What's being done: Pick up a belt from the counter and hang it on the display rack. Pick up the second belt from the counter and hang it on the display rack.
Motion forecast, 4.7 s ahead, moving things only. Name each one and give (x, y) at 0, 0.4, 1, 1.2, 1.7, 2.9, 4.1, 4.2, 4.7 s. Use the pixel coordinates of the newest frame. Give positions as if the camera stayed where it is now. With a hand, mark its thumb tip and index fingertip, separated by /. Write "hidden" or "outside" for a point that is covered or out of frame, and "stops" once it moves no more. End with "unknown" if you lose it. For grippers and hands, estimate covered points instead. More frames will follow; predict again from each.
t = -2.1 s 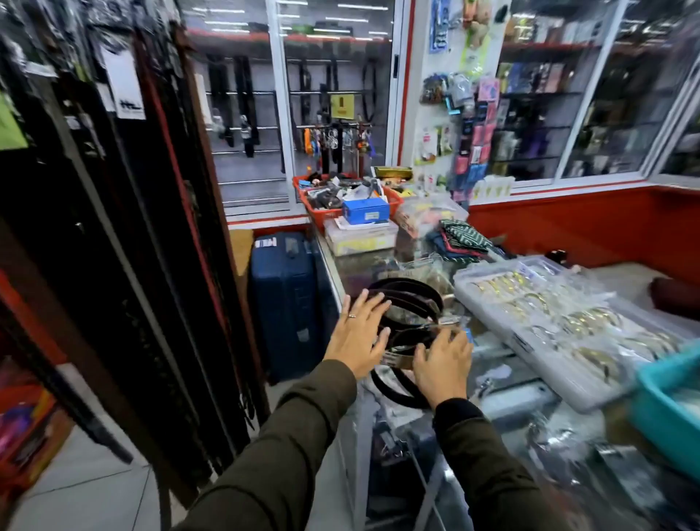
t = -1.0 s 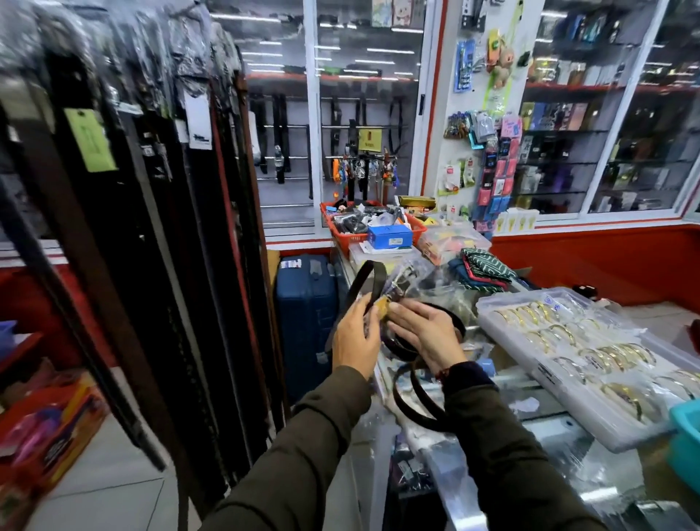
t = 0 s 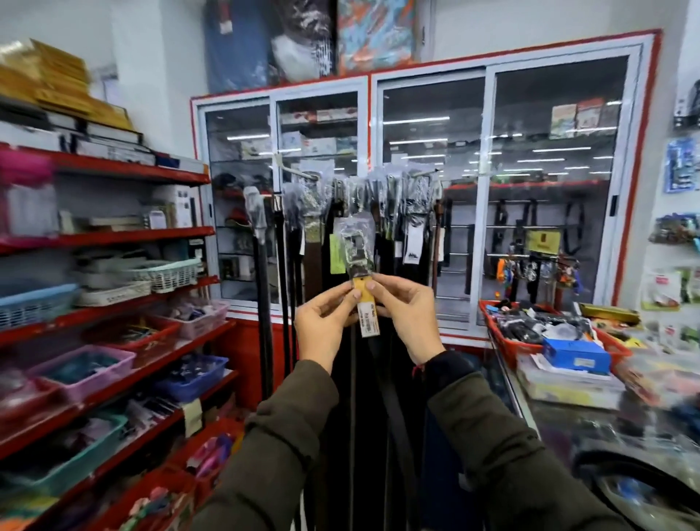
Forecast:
dark belt with yellow and white barcode tag: (385, 383) (301, 316) (275, 308) (284, 316) (326, 317) stops
dark brown belt with yellow tag: outside outside outside outside outside outside (488, 518) (479, 509) (444, 386)
left hand: (356, 295)/(352, 286) (296, 220)/(292, 211) (278, 216)/(280, 212) (288, 231)/(286, 220) (367, 330)/(352, 286) outside (472, 447)/(474, 431) (460, 433)/(457, 419) (423, 298)/(415, 288)
right hand: (370, 283)/(369, 276) (312, 210)/(314, 205) (294, 207)/(293, 210) (306, 224)/(306, 217) (401, 318)/(410, 285) outside (478, 439)/(471, 432) (468, 423)/(459, 419) (433, 292)/(430, 281)

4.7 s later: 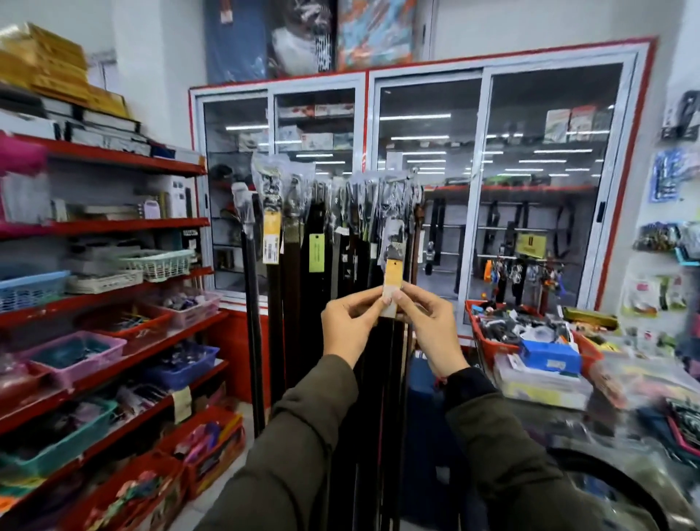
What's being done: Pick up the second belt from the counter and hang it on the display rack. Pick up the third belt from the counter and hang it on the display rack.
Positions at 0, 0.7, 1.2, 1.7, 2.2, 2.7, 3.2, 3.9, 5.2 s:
dark brown belt with yellow tag: (390, 383) (413, 318) (420, 324) (386, 318) (394, 323) (415, 343) stops
black belt with plastic-wrapped tagged buckle: (607, 485) (607, 485) (607, 485) (607, 485) (607, 485) (607, 485) (607, 485) (593, 498) (437, 412)
left hand: (387, 300)/(382, 291) (413, 232)/(408, 224) (413, 243)/(409, 236) (378, 232)/(379, 226) (389, 248)/(387, 244) (408, 299)/(411, 267) (490, 433)/(492, 400) outside (444, 339)/(438, 327)
right hand: (398, 295)/(397, 284) (421, 228)/(423, 218) (421, 235)/(420, 227) (397, 228)/(398, 219) (402, 246)/(400, 241) (431, 305)/(430, 282) (536, 454)/(553, 431) outside (458, 335)/(462, 319)

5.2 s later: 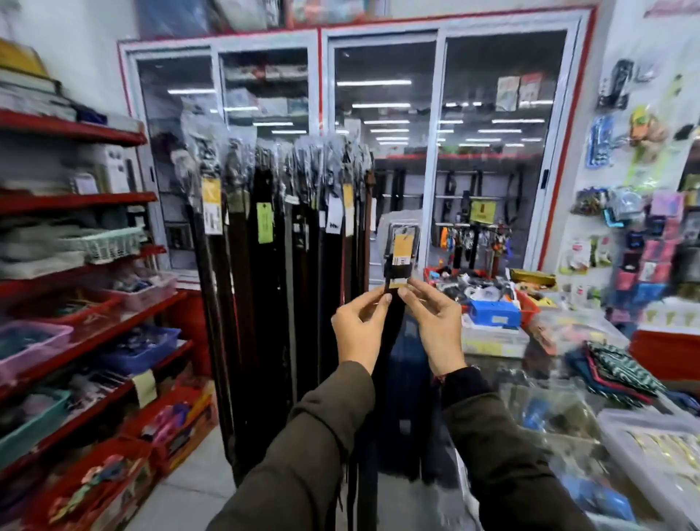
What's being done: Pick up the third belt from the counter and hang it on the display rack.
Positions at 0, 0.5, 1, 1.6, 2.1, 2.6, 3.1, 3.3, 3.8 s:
black belt with plastic-wrapped tagged buckle: (383, 367) (351, 298) (354, 301) (363, 289) (359, 289) (344, 269) stops
left hand: (388, 300)/(383, 290) (347, 202)/(341, 197) (349, 219)/(344, 214) (358, 215)/(352, 208) (348, 214)/(345, 208) (346, 205)/(343, 150) (315, 197)/(311, 152) (245, 195)/(234, 149) (215, 213)/(212, 171)
right hand: (401, 295)/(406, 280) (363, 198)/(363, 193) (358, 211)/(357, 211) (373, 207)/(373, 198) (361, 204)/(361, 198) (357, 202)/(362, 161) (339, 209)/(350, 171) (275, 220)/(283, 177) (237, 220)/(234, 176)

